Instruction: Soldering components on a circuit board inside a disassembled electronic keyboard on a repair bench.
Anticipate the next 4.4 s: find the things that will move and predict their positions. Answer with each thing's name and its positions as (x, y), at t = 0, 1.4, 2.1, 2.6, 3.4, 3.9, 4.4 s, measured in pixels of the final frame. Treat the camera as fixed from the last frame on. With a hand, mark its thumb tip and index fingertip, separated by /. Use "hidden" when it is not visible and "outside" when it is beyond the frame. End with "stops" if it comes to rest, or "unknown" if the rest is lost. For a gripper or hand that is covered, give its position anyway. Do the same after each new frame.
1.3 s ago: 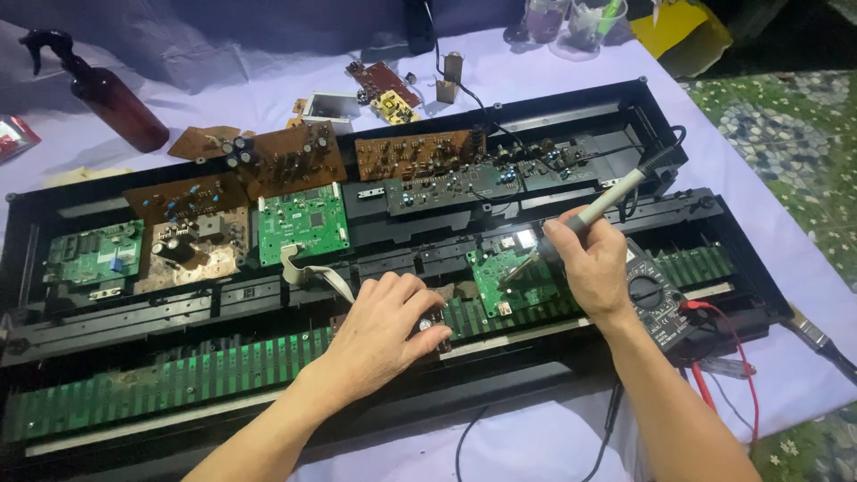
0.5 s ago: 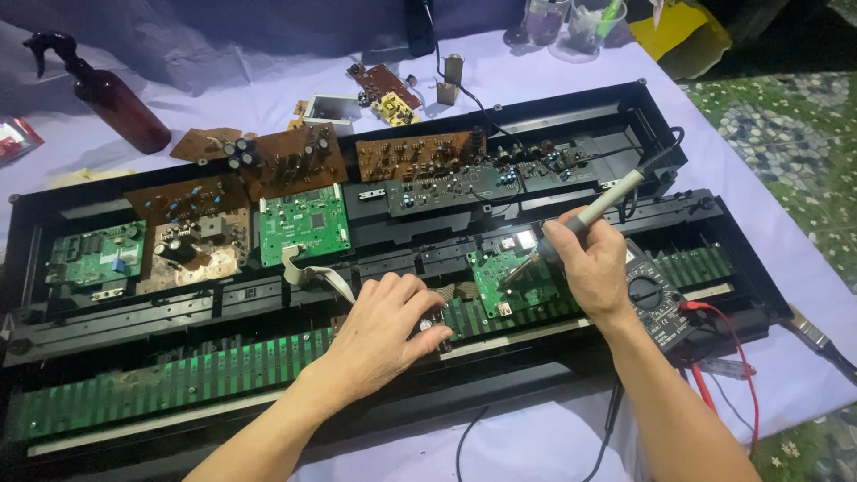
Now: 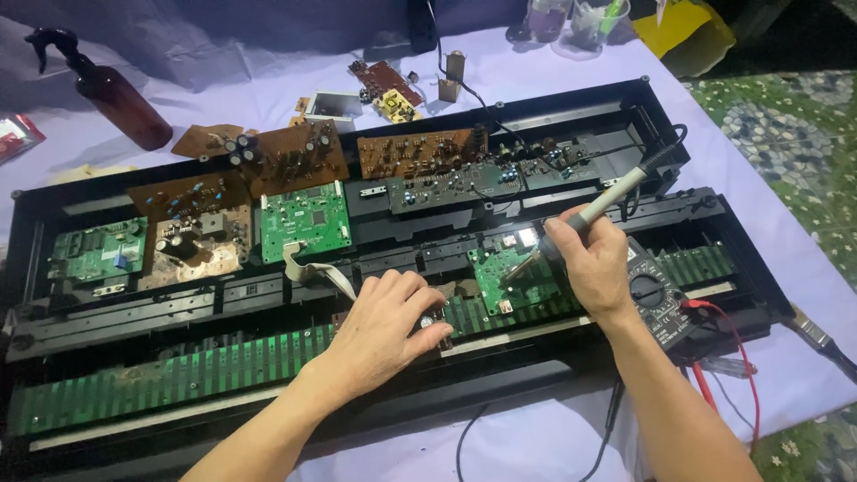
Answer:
grey-handled soldering iron: (591, 214) (592, 214) (590, 212) (608, 211) (600, 212) stops

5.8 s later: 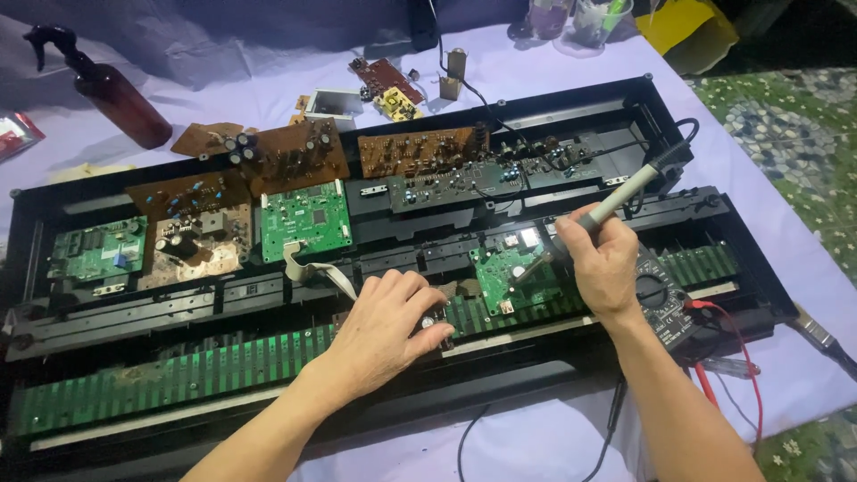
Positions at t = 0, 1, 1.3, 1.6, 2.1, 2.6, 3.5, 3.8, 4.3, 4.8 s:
right hand: (561, 218)/(562, 233) (556, 219)/(559, 231) (550, 220)/(555, 231) (548, 218)/(552, 232) (546, 220)/(549, 234) (546, 220)/(550, 233) (549, 220)/(553, 234) (550, 220)/(551, 233) (547, 220)/(548, 234) (541, 223)/(542, 237)

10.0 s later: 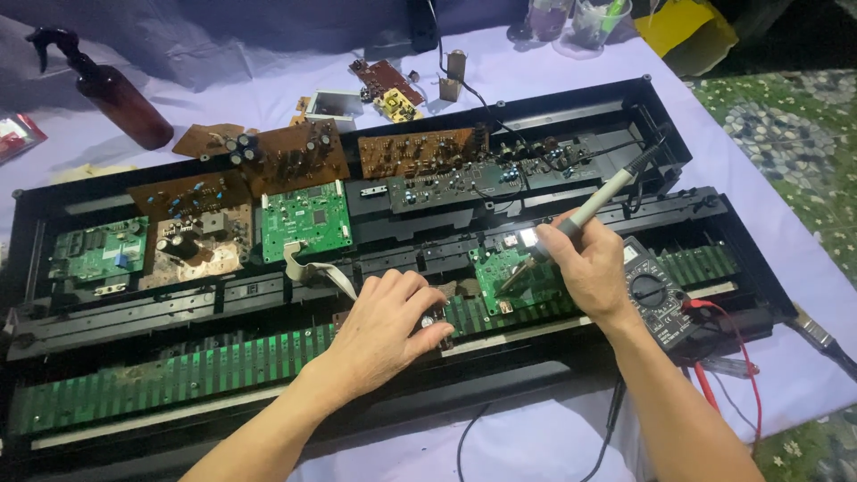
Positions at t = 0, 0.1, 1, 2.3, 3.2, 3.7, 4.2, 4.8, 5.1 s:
grey-handled soldering iron: (583, 216) (583, 216) (582, 216) (586, 215) (598, 212) (605, 211) (604, 211) (604, 211) (595, 214)
right hand: (539, 227)/(543, 238) (538, 226)/(543, 238) (534, 226)/(539, 237) (539, 223)/(541, 234) (558, 219)/(560, 233) (564, 216)/(567, 230) (564, 217)/(565, 232) (564, 219)/(564, 233) (551, 221)/(554, 236)

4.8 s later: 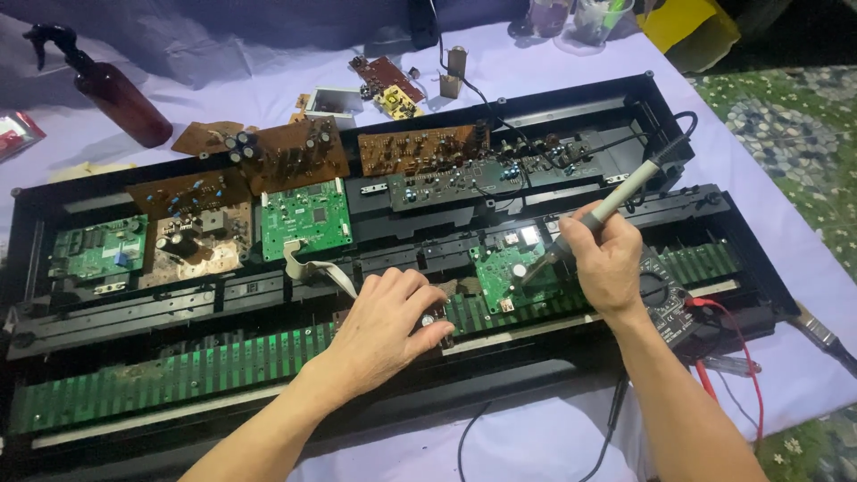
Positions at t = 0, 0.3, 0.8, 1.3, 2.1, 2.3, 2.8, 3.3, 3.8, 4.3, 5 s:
grey-handled soldering iron: (605, 209) (597, 212) (609, 211) (585, 220) (582, 222) stops
right hand: (565, 217)/(566, 231) (552, 219)/(555, 234) (564, 214)/(563, 229) (539, 228)/(544, 240) stops

